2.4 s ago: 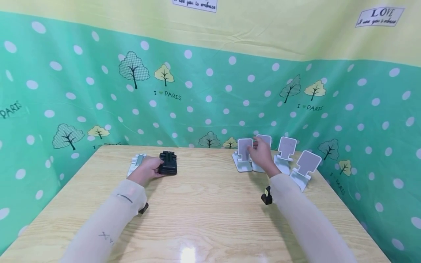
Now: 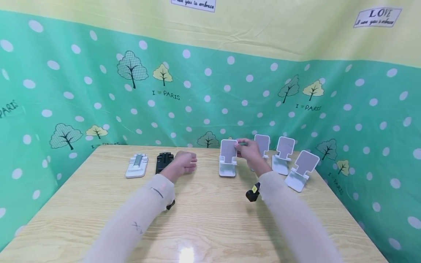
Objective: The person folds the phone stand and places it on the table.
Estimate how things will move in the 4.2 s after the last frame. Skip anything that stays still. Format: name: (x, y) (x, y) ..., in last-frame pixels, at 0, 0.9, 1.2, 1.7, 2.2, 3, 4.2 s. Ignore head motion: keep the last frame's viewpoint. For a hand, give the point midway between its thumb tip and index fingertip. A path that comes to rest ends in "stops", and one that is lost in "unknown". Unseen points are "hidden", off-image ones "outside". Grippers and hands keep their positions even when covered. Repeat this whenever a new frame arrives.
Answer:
white phone stand with grey pad: (228, 158) (219, 152) (221, 150) (222, 147) stops
left hand: (191, 155) (210, 162) (212, 161) stops
right hand: (234, 144) (227, 137) (228, 135) (227, 133) (228, 131) stops

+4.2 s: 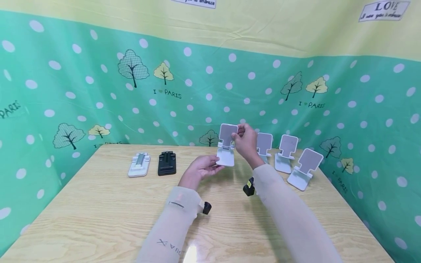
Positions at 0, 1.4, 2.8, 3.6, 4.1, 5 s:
white phone stand with grey pad: (226, 145) (222, 148) (220, 151) (219, 153) stops
right hand: (233, 131) (226, 134) (223, 141) (225, 149) (225, 154) (222, 161)

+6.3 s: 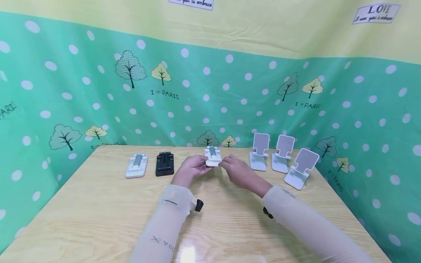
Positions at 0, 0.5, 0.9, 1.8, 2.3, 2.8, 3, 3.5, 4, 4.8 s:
white phone stand with grey pad: (213, 156) (199, 160) (193, 160) (183, 160) stops
white phone stand with grey pad: (260, 152) (260, 152) (260, 152) (260, 152) (258, 152) (256, 153) (253, 152) (243, 149) (235, 149) (223, 149)
left hand: (205, 159) (191, 161) (182, 161) (168, 158) (170, 157) (172, 154) (175, 151) (183, 149) (196, 152) (212, 157)
right hand: (221, 167) (234, 161) (251, 149) (270, 143) (264, 146) (263, 146) (260, 145) (249, 142) (241, 141) (229, 140)

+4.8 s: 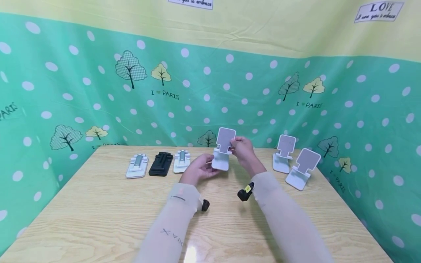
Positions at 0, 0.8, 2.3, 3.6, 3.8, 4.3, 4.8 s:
left hand: (212, 158) (215, 161) (219, 165) (219, 164) (218, 164) (217, 163) (215, 162)

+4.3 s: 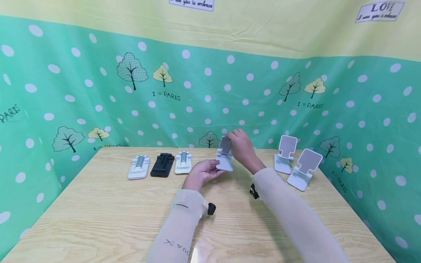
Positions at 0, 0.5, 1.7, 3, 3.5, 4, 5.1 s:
white phone stand with grey pad: (224, 154) (224, 156) (223, 157) (218, 156) (217, 156) (219, 156) (207, 162)
left hand: (218, 163) (216, 163) (215, 160) (212, 157) (211, 157) (212, 158) (195, 160)
right hand: (228, 141) (226, 144) (224, 151) (219, 161) (218, 164) (217, 166) (284, 151)

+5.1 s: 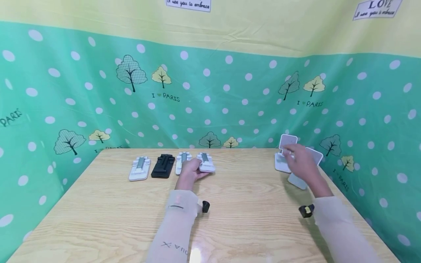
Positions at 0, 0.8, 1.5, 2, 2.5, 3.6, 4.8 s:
white phone stand with grey pad: (303, 175) (304, 169) (304, 168) (293, 168) (274, 166) (241, 157) (238, 157)
left hand: (195, 161) (193, 154) (192, 151) (206, 154) (222, 159) (235, 166) (231, 165)
right hand: (283, 150) (321, 156) (318, 159) (306, 155) (286, 151) (249, 140) (242, 140)

